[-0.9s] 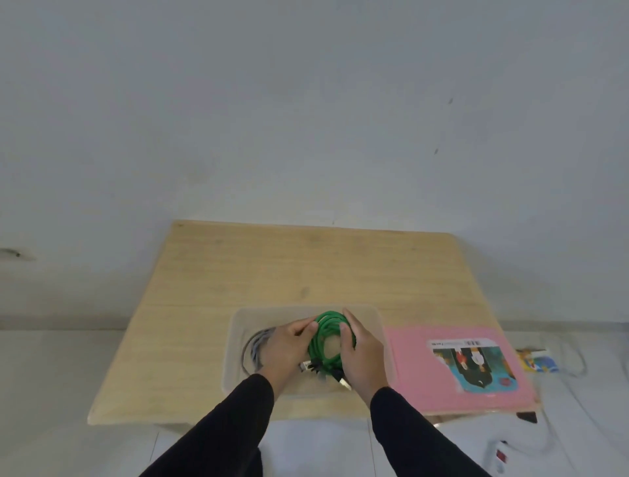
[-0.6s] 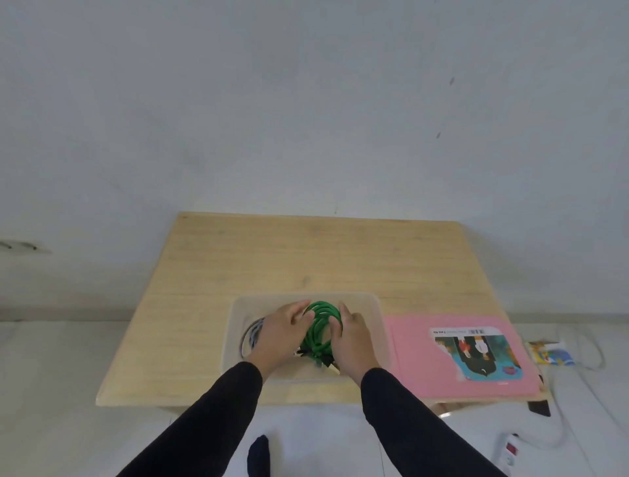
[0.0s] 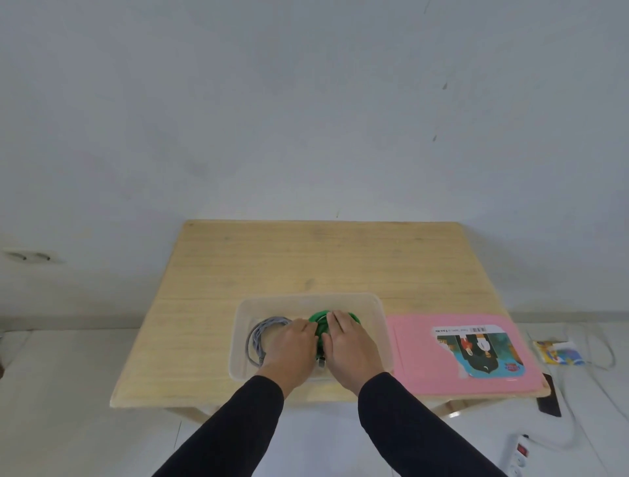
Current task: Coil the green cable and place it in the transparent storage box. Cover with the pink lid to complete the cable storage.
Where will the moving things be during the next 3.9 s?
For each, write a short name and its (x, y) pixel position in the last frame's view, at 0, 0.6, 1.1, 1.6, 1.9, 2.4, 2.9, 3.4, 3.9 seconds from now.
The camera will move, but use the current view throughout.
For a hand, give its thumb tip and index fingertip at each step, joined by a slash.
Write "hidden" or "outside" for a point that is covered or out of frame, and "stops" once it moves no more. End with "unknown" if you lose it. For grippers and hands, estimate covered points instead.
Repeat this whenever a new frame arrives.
pink lid with picture sticker: (464, 354) (464, 354) (462, 352) (478, 348) (494, 314) (336, 312) (308, 339) (308, 337) (311, 291)
transparent storage box: (310, 337) (310, 337) (310, 337) (310, 337) (310, 337) (310, 337) (310, 337) (312, 382) (313, 332)
left hand: (317, 334)/(317, 324) (437, 339)/(440, 330) (415, 374)/(397, 355) (433, 356)/(409, 335) (435, 323)/(417, 303) (268, 323)/(249, 300) (244, 350)/(235, 330) (244, 350)/(236, 328) (246, 301)/(238, 282)
right hand: (325, 328)/(328, 309) (457, 325)/(454, 303) (527, 368)/(522, 352) (534, 360)/(531, 343) (554, 328)/(549, 312) (402, 323)/(402, 303) (376, 347)/(379, 327) (375, 346)/(377, 322) (373, 300)/(377, 279)

